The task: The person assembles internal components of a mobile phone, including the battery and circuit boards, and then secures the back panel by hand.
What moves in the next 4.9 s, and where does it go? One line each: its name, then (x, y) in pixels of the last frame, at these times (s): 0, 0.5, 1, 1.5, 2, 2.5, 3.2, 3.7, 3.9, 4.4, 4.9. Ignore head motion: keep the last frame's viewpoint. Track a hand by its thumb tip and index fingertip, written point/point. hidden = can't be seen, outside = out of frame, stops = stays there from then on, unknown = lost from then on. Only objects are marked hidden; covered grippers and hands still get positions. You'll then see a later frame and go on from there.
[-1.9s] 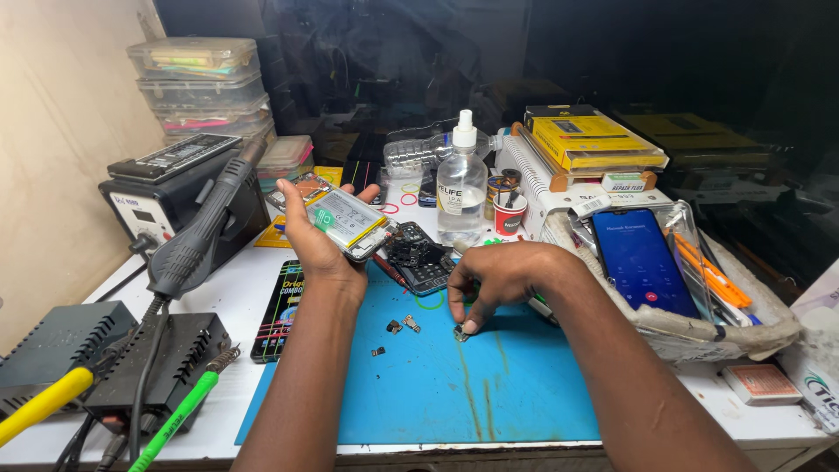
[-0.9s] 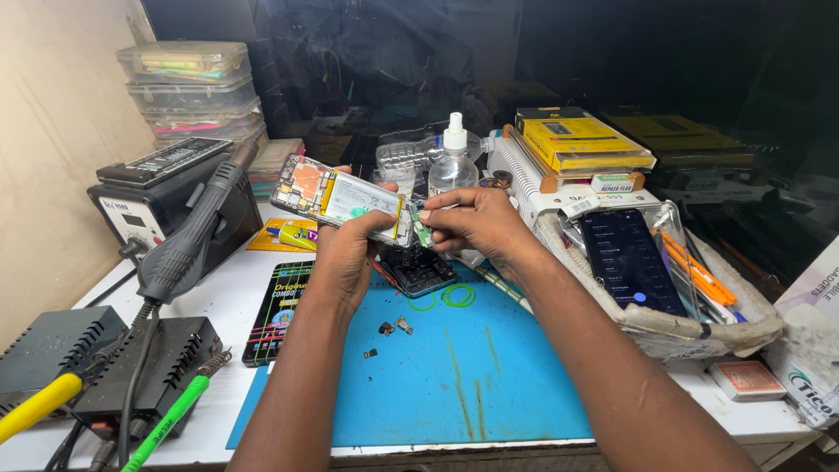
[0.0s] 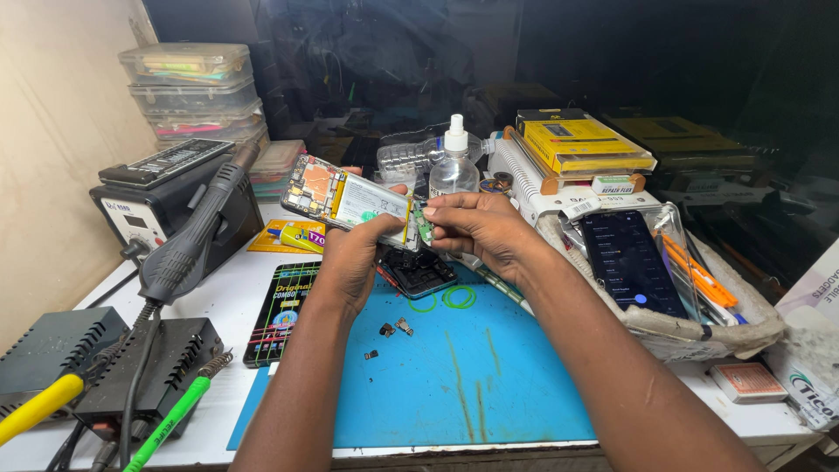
opened phone with exposed battery: (351, 203) (360, 204) (357, 203) (354, 204) (362, 205) (399, 186) (437, 254) stops
small green circuit board: (423, 227) (424, 225) (421, 224) (419, 221) (426, 219) (457, 183) (426, 196) (426, 199) (425, 200) (422, 198) (417, 199)
left hand: (398, 222)/(362, 176) (404, 220)/(390, 185) (402, 218)/(398, 187) (396, 215)/(357, 170) (399, 211)/(355, 163) (370, 191)/(374, 189) (413, 195)/(423, 217) (412, 193)/(418, 206) (413, 194)/(420, 203) (405, 191)/(417, 205) (396, 192)/(423, 208)
right hand: (432, 213)/(429, 210) (432, 217)/(432, 210) (425, 215)/(429, 202) (422, 214)/(429, 209) (429, 209)/(429, 216) (465, 174)/(453, 175) (436, 193)/(430, 178) (431, 193)/(437, 175) (431, 192)/(437, 176) (437, 200)/(430, 191) (431, 206)/(432, 194)

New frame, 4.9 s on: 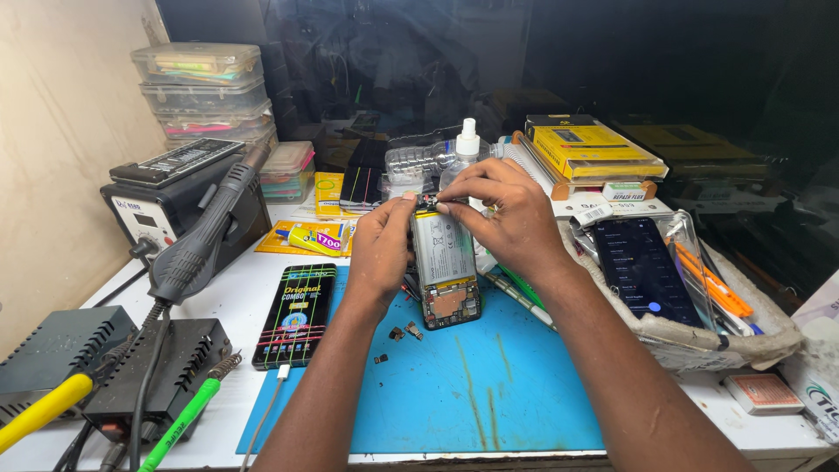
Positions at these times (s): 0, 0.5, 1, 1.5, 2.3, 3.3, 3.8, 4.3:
left hand: (408, 196)/(434, 212) (421, 207)/(436, 219) (426, 211)/(439, 209) (424, 213)/(438, 212) (428, 212)/(439, 211) (430, 214)/(442, 204) (421, 202)/(440, 220) (424, 202)/(442, 209)
right hand: (444, 210)/(444, 199) (457, 192)/(452, 191) (449, 199)/(449, 190) (448, 216)/(440, 194) (452, 210)/(445, 197) (448, 195)/(448, 179) (448, 201)/(445, 196) (446, 200)/(442, 194)

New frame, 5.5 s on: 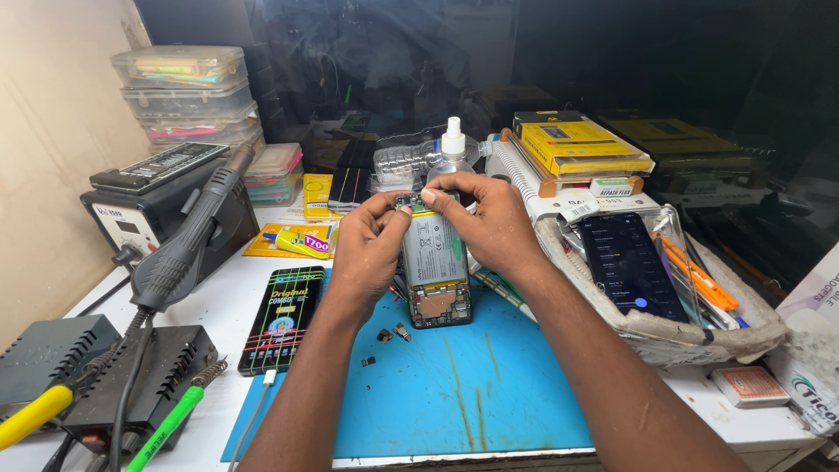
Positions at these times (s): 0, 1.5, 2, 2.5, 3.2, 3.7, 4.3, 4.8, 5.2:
opened phone with exposed battery: (435, 260) (431, 257) (432, 257) (428, 258) (426, 257) (395, 243) (386, 243) (388, 245) (394, 248)
small green circuit board: (417, 205) (428, 199) (429, 198) (425, 199) (422, 199) (373, 188) (361, 187) (367, 189) (378, 191)
smartphone with lit blue screen: (631, 267) (631, 267) (631, 267) (619, 260) (699, 223) (519, 370) (499, 365) stops
left hand: (409, 210)/(421, 200) (403, 211)/(416, 201) (405, 210)/(416, 205) (401, 214)/(411, 206) (400, 211)/(412, 203) (352, 202)/(363, 191) (335, 201)/(348, 192) (341, 203)/(356, 195) (352, 201)/(362, 195)
right hand: (425, 199)/(426, 193) (709, 239)/(689, 217) (640, 262)/(692, 231) (595, 293)/(653, 215) (660, 249)/(743, 157) (523, 407)/(547, 299) (572, 352)/(552, 362) (567, 385)/(546, 394) (531, 309)/(508, 290)

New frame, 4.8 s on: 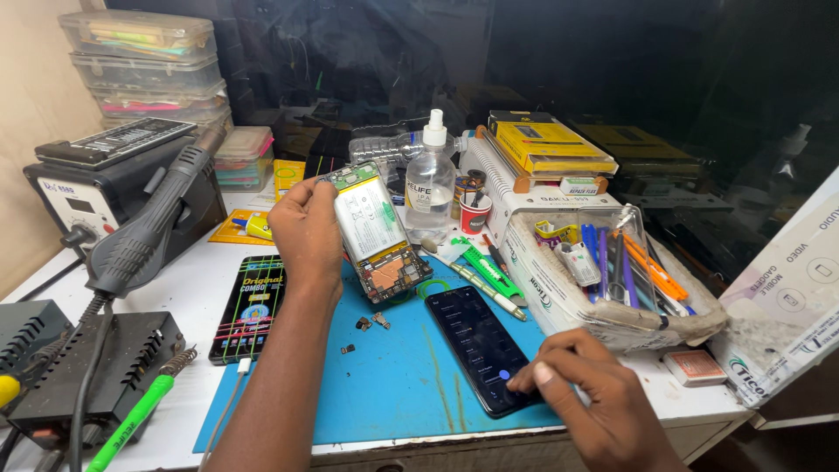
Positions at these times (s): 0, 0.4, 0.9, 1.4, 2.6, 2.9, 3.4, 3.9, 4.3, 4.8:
small green circuit board: (354, 174) (365, 177) (371, 179) stops
left hand: (328, 188)/(342, 180) (339, 186)/(349, 181) (345, 186)/(355, 182) stops
right hand: (547, 368)/(526, 377) (515, 297)/(493, 278) (509, 306)/(486, 268) (538, 332)/(507, 334) (554, 348)/(528, 364) (551, 354)/(524, 366) (520, 362)/(501, 335) (479, 355)/(463, 285) (509, 384)/(512, 284) (490, 414)/(496, 301)

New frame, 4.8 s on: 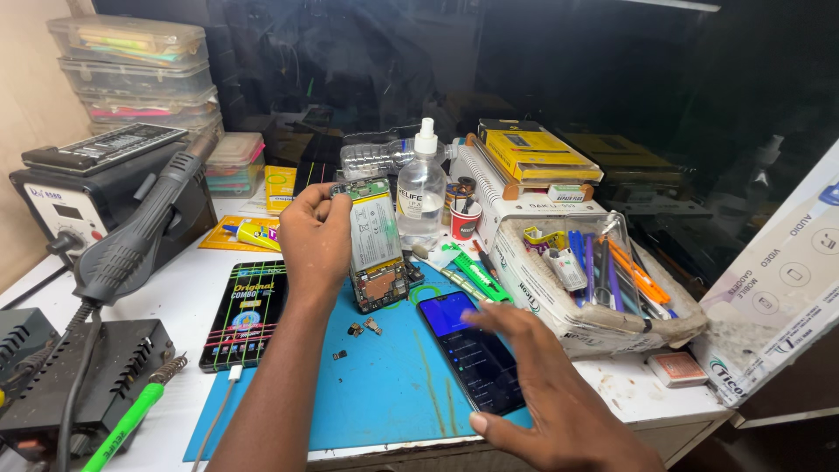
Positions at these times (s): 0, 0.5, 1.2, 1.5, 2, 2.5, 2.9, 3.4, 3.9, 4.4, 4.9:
opened phone with exposed battery: (374, 245) (373, 245) (374, 244) (373, 247) (375, 245) (374, 245) (375, 245) (378, 243) (390, 248) (398, 251) (400, 251)
small green circuit board: (366, 187) (364, 189) (366, 187) (363, 191) (366, 188) (367, 190) (368, 190) (372, 189) (381, 193) (397, 197) (406, 199)
smartphone with lit blue screen: (475, 353) (475, 353) (475, 353) (475, 353) (470, 344) (607, 243) (600, 260) (613, 267) stops
left hand: (342, 196)/(350, 192) (341, 196)/(347, 193) (342, 196)/(350, 192) (341, 199)/(349, 195) (342, 198)/(348, 195) (342, 200)/(350, 193) (346, 197)/(354, 194) (350, 198)/(357, 191) (367, 199)/(377, 190) (377, 200)/(389, 195) (398, 198)/(392, 194)
right hand: (482, 418)/(487, 307) (513, 439)/(550, 346) (490, 446)/(531, 350) (465, 405)/(518, 316) (476, 402)/(508, 309) (581, 300)/(651, 225) (576, 290)/(634, 246) (610, 303)/(668, 268) (400, 184)/(393, 184) (422, 204)/(409, 201) (424, 204)/(411, 193)

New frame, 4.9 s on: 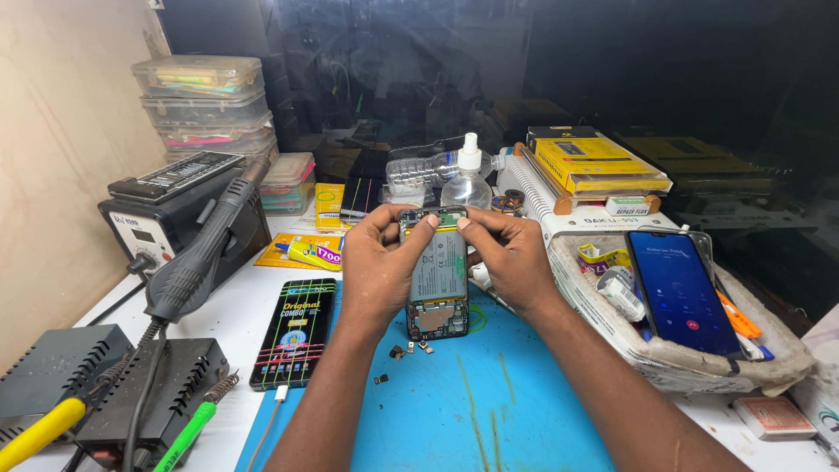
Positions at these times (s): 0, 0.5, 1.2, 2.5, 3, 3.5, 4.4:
opened phone with exposed battery: (438, 273) (437, 272) (446, 274) (360, 243) (372, 250) (381, 254) (383, 255)
small green circuit board: (443, 219) (439, 219) (441, 217) (334, 191) (342, 197) (355, 199) (358, 197)
small black phone component: hidden hidden hidden hidden (450, 276) (454, 226) (436, 259)
left hand: (434, 219)/(429, 215) (411, 209)/(431, 210) (420, 228)/(432, 209) (323, 204)/(348, 195) (335, 206)/(350, 211) (345, 208)/(359, 207) (347, 207)/(362, 209)
right hand: (462, 224)/(450, 212) (464, 221)/(449, 211) (466, 217)/(452, 208) (455, 246)/(452, 245) (455, 293)/(459, 277) (465, 237)/(467, 237) (436, 279)/(433, 270)

